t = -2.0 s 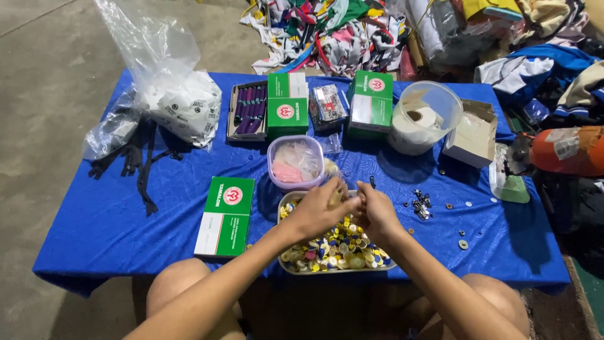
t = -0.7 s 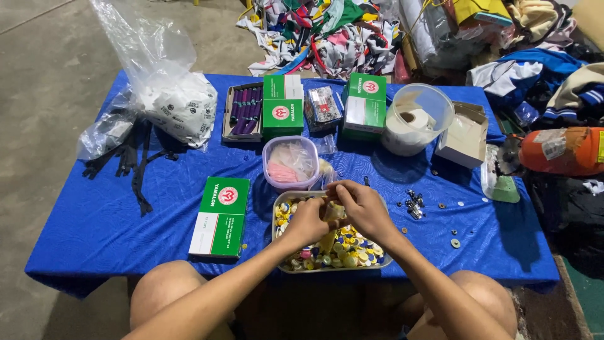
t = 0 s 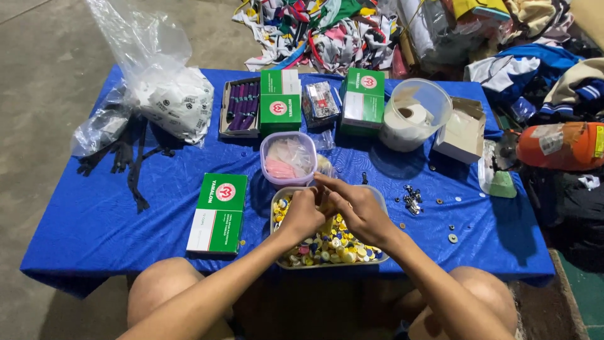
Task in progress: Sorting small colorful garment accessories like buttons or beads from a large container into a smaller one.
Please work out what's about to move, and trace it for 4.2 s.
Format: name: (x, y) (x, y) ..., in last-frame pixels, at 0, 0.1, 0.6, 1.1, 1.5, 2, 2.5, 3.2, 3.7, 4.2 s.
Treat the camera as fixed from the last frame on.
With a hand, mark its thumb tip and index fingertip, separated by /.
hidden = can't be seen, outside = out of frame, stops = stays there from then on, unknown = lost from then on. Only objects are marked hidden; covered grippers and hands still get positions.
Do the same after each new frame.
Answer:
small clear plastic bag of yellow buttons: (321, 200) (323, 200) (301, 182) (312, 218) (315, 206) (308, 189) (309, 195) (315, 197) (321, 201) (321, 200)
left hand: (331, 212)/(327, 210) (338, 213)/(329, 207) (317, 173)/(313, 174) (318, 227)/(311, 217) (330, 213)/(325, 206) (327, 201)/(324, 192) (329, 207)/(325, 194) (325, 206)/(322, 196) (336, 217)/(330, 201) (333, 216)/(328, 203)
right hand: (336, 192)/(315, 174) (335, 194)/(315, 171) (337, 197)/(332, 197) (327, 228)/(324, 221) (338, 211)/(330, 203) (331, 199)/(325, 188) (329, 207)/(329, 187) (341, 197)/(332, 185) (343, 204)/(330, 182) (334, 203)/(321, 185)

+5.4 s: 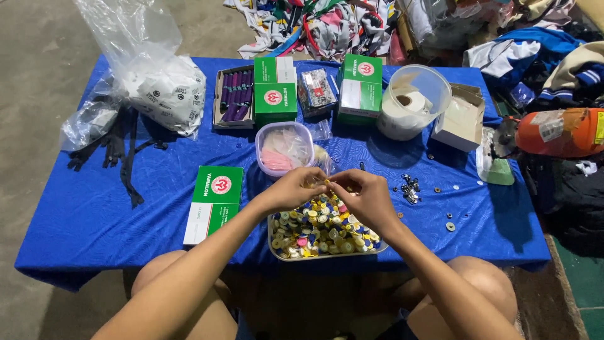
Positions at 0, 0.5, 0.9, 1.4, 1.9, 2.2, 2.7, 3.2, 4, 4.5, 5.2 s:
small clear plastic bag of yellow buttons: (316, 182) (315, 184) (308, 188) (310, 197) (310, 191) (310, 192) (307, 194) (305, 200) (312, 202) stops
left hand: (326, 189)/(329, 183) (329, 191)/(331, 178) (319, 195)/(308, 187) (311, 200)/(313, 196) (318, 196)/(319, 192) (322, 199)/(323, 193) (309, 196)/(311, 190) (307, 206)/(306, 199) (313, 207)/(313, 198) stops
right hand: (328, 186)/(328, 178) (339, 174)/(330, 167) (335, 201)/(337, 194) (332, 199)/(330, 193) (333, 195)/(330, 191) (332, 197)/(328, 193) (321, 199)/(319, 194) (329, 206)/(328, 202) (328, 206)/(326, 210) (326, 206)/(324, 205) (330, 203)/(329, 203)

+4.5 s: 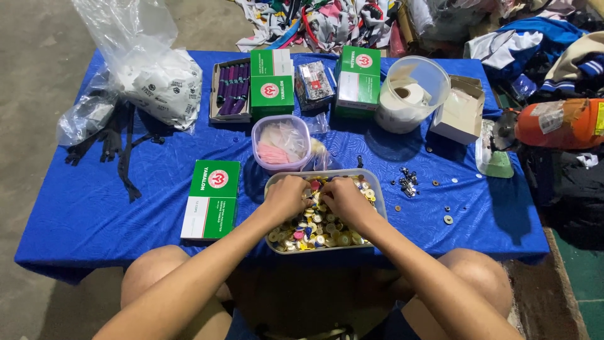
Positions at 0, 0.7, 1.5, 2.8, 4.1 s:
small clear plastic bag of yellow buttons: (306, 195) (308, 195) (311, 195) (312, 181) (317, 185)
left hand: (311, 204)/(311, 191) (313, 204)/(312, 190) (316, 205)/(314, 193) (325, 187)/(326, 180) (329, 201)/(332, 175)
right hand: (324, 199)/(322, 199) (328, 197)/(327, 196) (330, 209)/(328, 212) (327, 190)/(325, 187) (331, 182)/(320, 172)

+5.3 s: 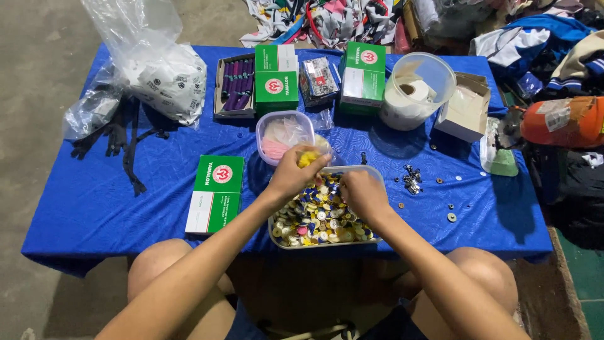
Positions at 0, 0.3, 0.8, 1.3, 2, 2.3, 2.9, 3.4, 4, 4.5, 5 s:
small clear plastic bag of yellow buttons: (308, 159) (292, 146) (295, 141) (298, 141) (301, 146) (299, 161) (307, 166) (314, 171) (315, 171) (314, 172) (299, 147)
small yellow button: hidden hidden hidden hidden hidden (314, 175) (328, 171) (335, 159) (328, 164) hidden hidden
left hand: (329, 158)/(321, 152) (313, 134)/(312, 145) (312, 129)/(308, 128) (315, 128)/(318, 129) (323, 142)/(320, 140) (316, 166)/(316, 157) (324, 178)/(327, 165) (331, 187)/(327, 168) (329, 188)/(326, 169) (331, 189)/(325, 171) (320, 146)/(309, 145)
right hand: (344, 189)/(341, 190) (329, 184)/(329, 181) (292, 228)/(292, 210) (309, 201)/(307, 193) (288, 193)/(286, 189) (310, 180)/(311, 175) (327, 170)/(327, 167) (333, 164)/(332, 156) (330, 167)/(322, 160) (323, 170)/(320, 164) (301, 196)/(298, 187)

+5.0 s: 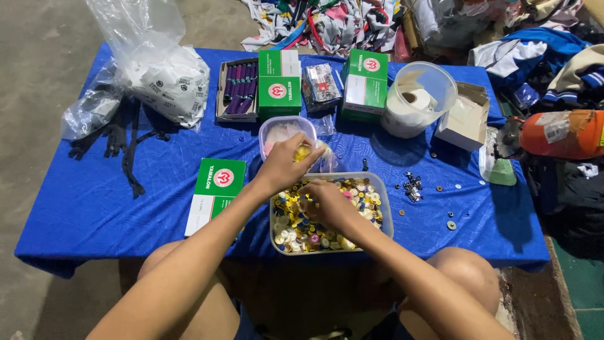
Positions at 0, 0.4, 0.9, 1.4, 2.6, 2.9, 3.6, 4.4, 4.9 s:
small clear plastic bag of yellow buttons: (303, 153) (305, 157) (306, 169) (304, 182) (305, 204) (309, 200) (310, 195) (305, 192) (312, 187)
small yellow button: hidden hidden hidden (319, 187) (328, 179) (329, 178) (338, 168) (339, 170) (329, 179)
left hand: (325, 153)/(313, 151) (326, 161)/(311, 154) (320, 179)/(311, 168) (313, 192)/(315, 188) (323, 189)/(320, 194) (322, 185)/(320, 188) (325, 176)/(322, 178) (321, 172)/(322, 175) (327, 191)/(325, 183)
right hand: (304, 202)/(300, 192) (295, 199)/(293, 196) (294, 211)/(295, 207) (316, 193)/(315, 190) (328, 181)/(325, 176) (331, 181)/(329, 174) (330, 176)/(330, 169) (337, 179)/(336, 173) (331, 191)/(331, 175)

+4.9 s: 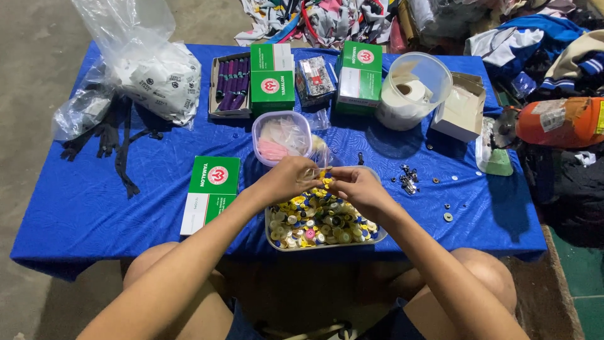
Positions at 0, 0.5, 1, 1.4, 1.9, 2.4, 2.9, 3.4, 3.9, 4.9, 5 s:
small clear plastic bag of yellow buttons: (307, 181) (310, 181) (305, 179) (309, 180) (305, 174) (308, 183) (303, 192) (302, 190) (310, 194) (314, 190) (315, 192)
small yellow button: (324, 174) (326, 180) (322, 174) (324, 176) (328, 169) (329, 168) (328, 170) (329, 170) (328, 167) (337, 157) (338, 157)
left hand: (321, 186)/(320, 177) (321, 187)/(323, 179) (315, 177)/(314, 173) (322, 189)/(322, 178) (320, 181)/(318, 178) (317, 171)/(320, 173) (322, 172)/(321, 183) (323, 168)/(319, 178) (329, 158)/(313, 171) (321, 155)/(316, 164) (333, 156)/(330, 168)
right hand: (326, 185)/(325, 169) (324, 183)/(322, 175) (320, 180)/(319, 171) (321, 179)/(324, 173) (319, 176)/(322, 172) (321, 176)/(322, 172) (326, 178)/(324, 173) (329, 174)/(325, 169) (327, 174)/(322, 167) (333, 165)/(327, 156) (334, 163)/(329, 156)

